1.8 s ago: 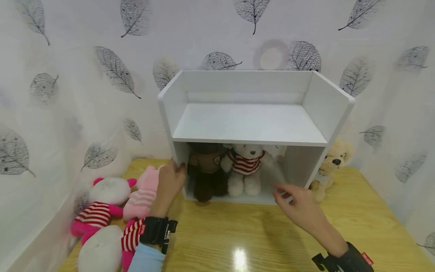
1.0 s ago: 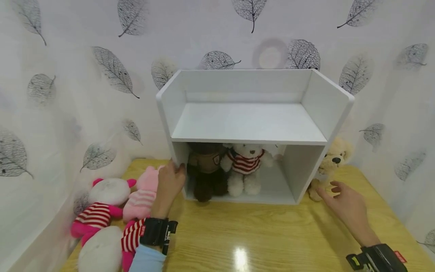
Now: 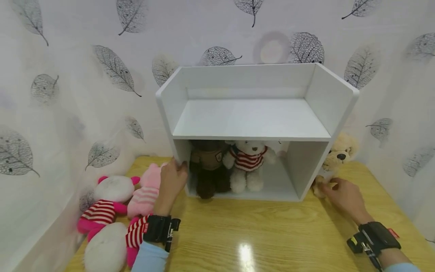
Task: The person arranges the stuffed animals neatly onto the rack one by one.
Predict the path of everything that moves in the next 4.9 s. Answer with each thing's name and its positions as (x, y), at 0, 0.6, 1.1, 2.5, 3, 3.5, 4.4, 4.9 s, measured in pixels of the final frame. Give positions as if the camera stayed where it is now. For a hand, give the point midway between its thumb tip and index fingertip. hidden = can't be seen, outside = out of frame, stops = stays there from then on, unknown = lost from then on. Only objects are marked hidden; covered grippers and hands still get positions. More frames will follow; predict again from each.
tan plush puppy: (334, 165) (345, 170) (356, 177) (354, 176) (357, 178) (361, 187) (343, 209) (320, 207)
right hand: (324, 185) (350, 200) (388, 191) (353, 176) (355, 181) (363, 187) (348, 204) (326, 206)

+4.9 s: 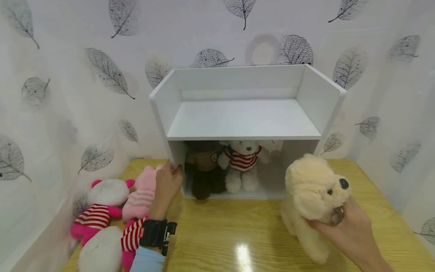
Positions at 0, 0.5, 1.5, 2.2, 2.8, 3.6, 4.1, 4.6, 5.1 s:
tan plush puppy: (313, 204) (288, 196) (274, 173) (275, 170) (276, 169) (274, 159) stops
pink and white plush panda with yellow glasses: (119, 245) (119, 245) (119, 245) (119, 245) (119, 245) (119, 245) (119, 245) (112, 240) (179, 220)
left hand: (179, 165) (178, 165) (179, 165) (179, 165) (178, 166) (178, 167) (171, 188) (153, 235) (187, 213)
right hand: (318, 202) (295, 196) (281, 176) (282, 186) (267, 195) (267, 178) (293, 172) (310, 166) (307, 157)

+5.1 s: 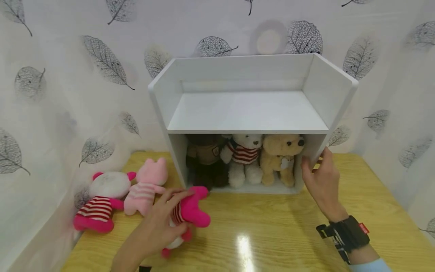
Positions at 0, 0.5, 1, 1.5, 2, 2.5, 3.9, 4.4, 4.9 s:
pink and white plush panda with yellow glasses: (180, 217) (198, 210) (198, 215) (196, 217) (196, 218) (196, 218) (278, 125) (270, 76) (278, 68)
left hand: (189, 208) (176, 215) (188, 216) (189, 218) (187, 220) (188, 223) (264, 139) (261, 91) (270, 79)
right hand: (313, 153) (313, 156) (312, 156) (311, 156) (311, 157) (311, 157) (310, 160) stops

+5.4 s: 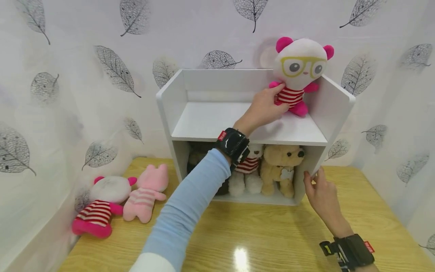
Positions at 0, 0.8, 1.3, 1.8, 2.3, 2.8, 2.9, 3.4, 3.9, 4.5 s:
left hand: (286, 93) (277, 99) (268, 124) (263, 148) (258, 179) (235, 196) (230, 198) (197, 201) (153, 199) (149, 204)

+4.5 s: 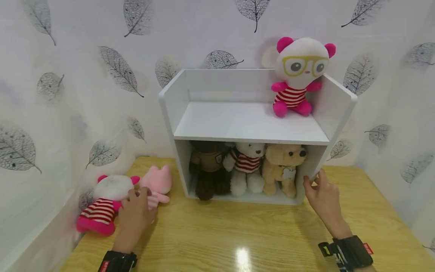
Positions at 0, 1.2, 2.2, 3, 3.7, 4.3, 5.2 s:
light pink plush hippo: (154, 189) (151, 202) (151, 202) (153, 205) (157, 210) (194, 219) (249, 163)
left hand: (151, 203) (142, 201) (145, 202) (148, 209) (152, 213) (184, 220) (232, 173)

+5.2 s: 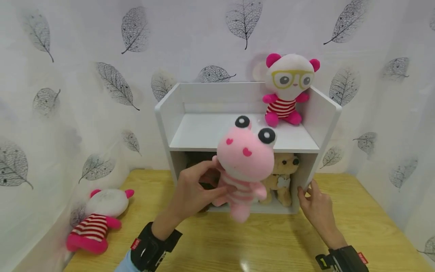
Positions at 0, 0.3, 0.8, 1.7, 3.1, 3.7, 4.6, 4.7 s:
light pink plush hippo: (243, 169) (247, 129) (242, 92) (238, 91) (242, 92) stops
left hand: (228, 180) (234, 144) (233, 105) (232, 100) (235, 108) (241, 122) (242, 198) (234, 202)
right hand: (302, 185) (302, 185) (302, 185) (302, 186) (303, 187) (309, 170) stops

